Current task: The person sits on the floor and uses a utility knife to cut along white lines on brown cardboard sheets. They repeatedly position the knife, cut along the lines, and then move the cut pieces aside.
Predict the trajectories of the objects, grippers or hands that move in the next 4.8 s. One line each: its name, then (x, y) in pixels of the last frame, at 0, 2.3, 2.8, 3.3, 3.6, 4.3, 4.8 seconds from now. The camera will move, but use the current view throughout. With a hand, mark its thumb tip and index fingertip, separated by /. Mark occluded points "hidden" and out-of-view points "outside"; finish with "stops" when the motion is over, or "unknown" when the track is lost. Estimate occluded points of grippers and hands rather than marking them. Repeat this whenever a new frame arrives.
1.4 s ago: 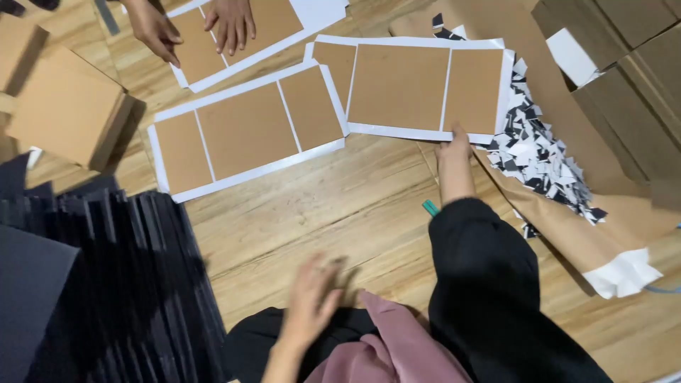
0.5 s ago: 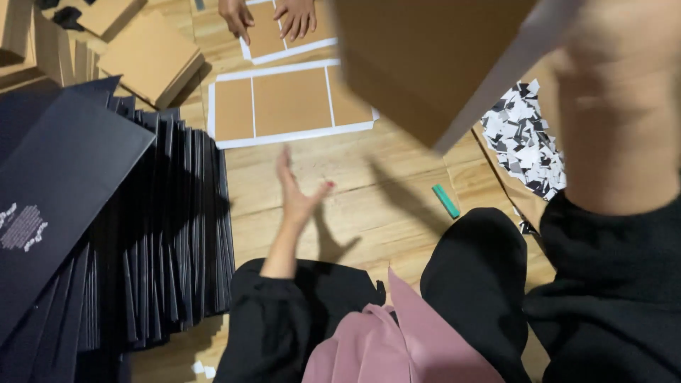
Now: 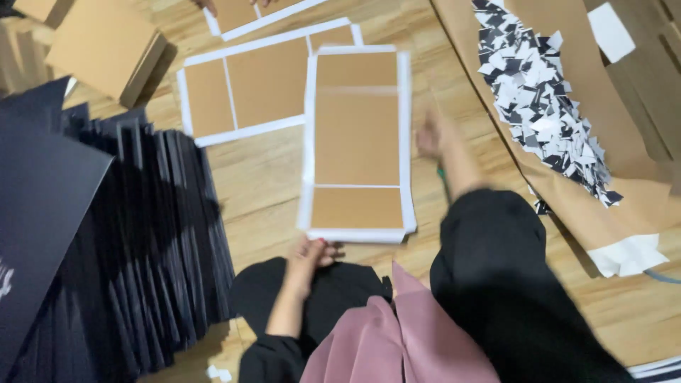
brown cardboard sheet with black-and-white wrapping: (358, 140) (357, 181) (361, 142) (366, 142) (365, 144) (377, 172) (352, 175)
green utility knife: (442, 173) hidden (485, 171) (508, 178) stops
left hand: (326, 237)/(328, 235) (279, 201)/(263, 183) (320, 191)/(299, 191) (338, 190)/(314, 194) (331, 185)/(315, 192) (402, 176)/(422, 146) (346, 163)/(362, 144)

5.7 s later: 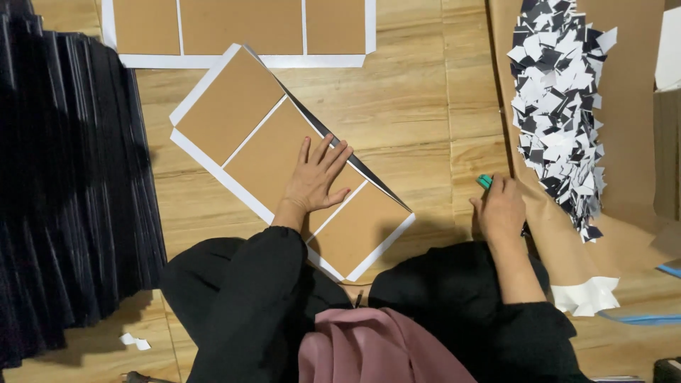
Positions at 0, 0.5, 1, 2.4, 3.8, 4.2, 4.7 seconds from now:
green utility knife: (491, 186) (381, 207) (377, 189) (281, 68) (392, 200) (418, 219) (496, 228)
left hand: (348, 190)/(351, 149) (334, 175)/(342, 151) (328, 175)/(339, 154) (289, 139)/(286, 104) (301, 145)/(290, 99) (344, 201)/(361, 165) (363, 138)/(362, 137)
right hand: (474, 194)/(489, 179) (382, 202)/(379, 197) (374, 182)/(371, 173) (284, 78)/(287, 71) (385, 207)/(389, 200) (424, 222)/(426, 205) (458, 207)/(474, 192)

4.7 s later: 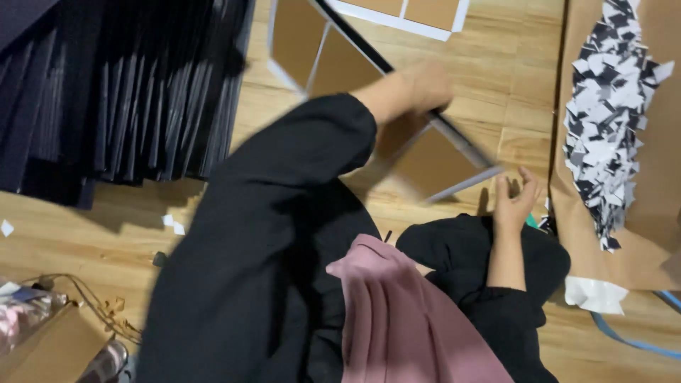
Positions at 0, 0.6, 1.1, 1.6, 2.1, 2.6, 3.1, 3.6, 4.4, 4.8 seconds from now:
brown cardboard sheet with black-and-white wrapping: (367, 101) (409, 100) (390, 121) (383, 120) (375, 126) (374, 125) (374, 120) (374, 119) (371, 119) (377, 122)
green utility knife: (531, 221) (531, 221) (531, 221) (518, 210) (421, 118) (420, 133) (416, 127) (408, 69) (359, 20) (402, 99)
left hand: (436, 99)/(435, 99) (370, 70)/(347, 57) (386, 109)/(437, 78) (405, 134)/(420, 92) (397, 121)/(409, 94) (393, 113)/(404, 92) (387, 103)/(403, 77) (367, 71)/(372, 37) (365, 70)/(366, 43) (367, 79)/(365, 48)
right hand: (505, 178)/(524, 168) (518, 150)/(496, 154) (442, 168)/(450, 133) (513, 211)/(531, 197) (435, 123)/(434, 113) (434, 144)/(434, 137) (427, 133)/(427, 125) (409, 80)/(412, 68) (370, 37)/(367, 24) (412, 107)/(414, 102)

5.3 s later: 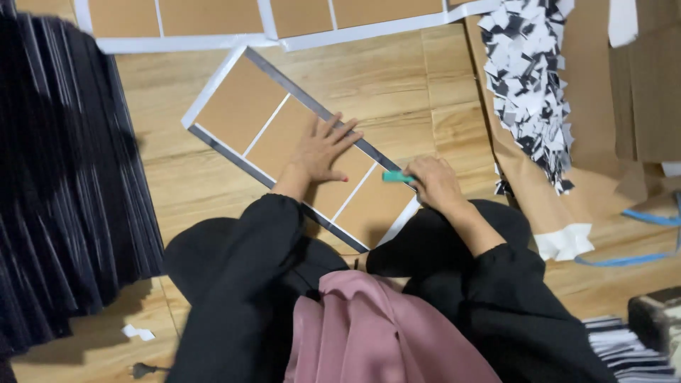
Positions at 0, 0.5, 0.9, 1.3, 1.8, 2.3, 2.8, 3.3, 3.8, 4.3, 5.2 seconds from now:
brown cardboard sheet with black-and-white wrapping: (311, 157) (282, 171) (278, 166) (276, 170) (271, 163) (269, 165) (269, 167) (284, 172) (274, 134) (329, 64) (293, 156)
green utility knife: (400, 178) (473, 150) (485, 143) (485, 143) (456, 117) (379, 142) (372, 99) (415, 191) hidden hidden (479, 174)
left hand: (343, 171)/(352, 124) (318, 166)/(311, 125) (303, 146)/(289, 117) (366, 141)/(382, 128) (365, 160)/(376, 127) (361, 151)/(363, 128) (357, 154)/(360, 112) (363, 190)/(398, 155) (378, 71)/(369, 70) unknown
right hand: (407, 183)/(406, 176) (468, 164)/(484, 149) (369, 169)/(381, 157) (383, 167)/(391, 151) (459, 121)/(468, 108) (387, 152)/(385, 146) (378, 119)/(377, 105) (424, 201)/(420, 185) (460, 165)/(471, 149) (517, 155)/(462, 157) (391, 152)/(390, 132)

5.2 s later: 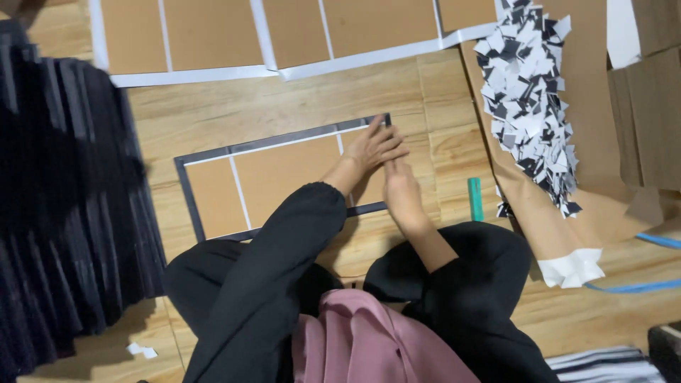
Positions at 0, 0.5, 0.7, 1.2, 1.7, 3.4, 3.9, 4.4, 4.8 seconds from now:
brown cardboard sheet with black-and-white wrapping: (293, 179) (283, 191) (287, 192) (283, 187) (287, 185) hidden outside stops
green utility knife: (476, 199) (429, 156) (371, 117) (387, 206) (378, 161) (442, 79) stops
brown cardboard sheet with black-and-white wrapping: (380, 27) (380, 27) (380, 27) (380, 27) (380, 27) (380, 27) (380, 27) outside outside
left hand: (379, 157)/(407, 150) (370, 186)/(385, 147) (371, 186)/(379, 151) (369, 181)/(380, 140) (371, 185)/(364, 124) unknown
right hand: (388, 176)/(387, 157) (423, 162)/(434, 152) (377, 129)/(377, 115) (397, 216)/(394, 204) (385, 174)/(382, 160) (105, 121)/outside (449, 152)/(447, 135) (454, 5)/(453, 30) outside

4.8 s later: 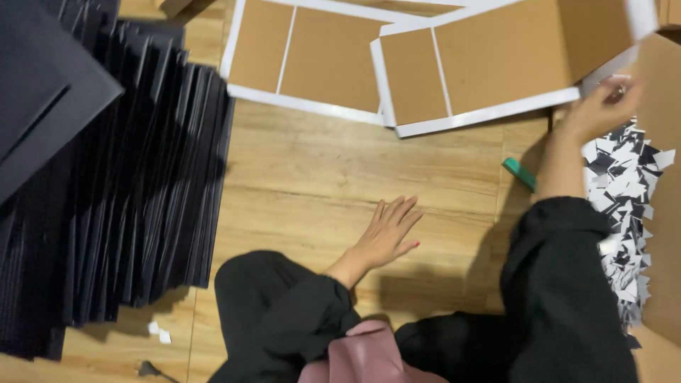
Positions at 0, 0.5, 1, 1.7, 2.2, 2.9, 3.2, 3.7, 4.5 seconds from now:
brown cardboard sheet with black-and-white wrapping: (502, 59) (483, 44) (481, 30) (552, 7) (474, 132) (410, 234) (449, 214) (431, 185) (421, 195)
left hand: (417, 242)/(421, 212) (405, 222)/(407, 189) (406, 216)/(407, 184) (402, 222)/(404, 190) (446, 210)/(388, 139) (370, 298)/(336, 262) (438, 209)/(460, 190) (431, 136)/(451, 134) (419, 223)/(441, 191)
right hand: (606, 88)/(609, 84) (496, 97)/(533, 61) (522, 61)/(517, 59) outside unknown

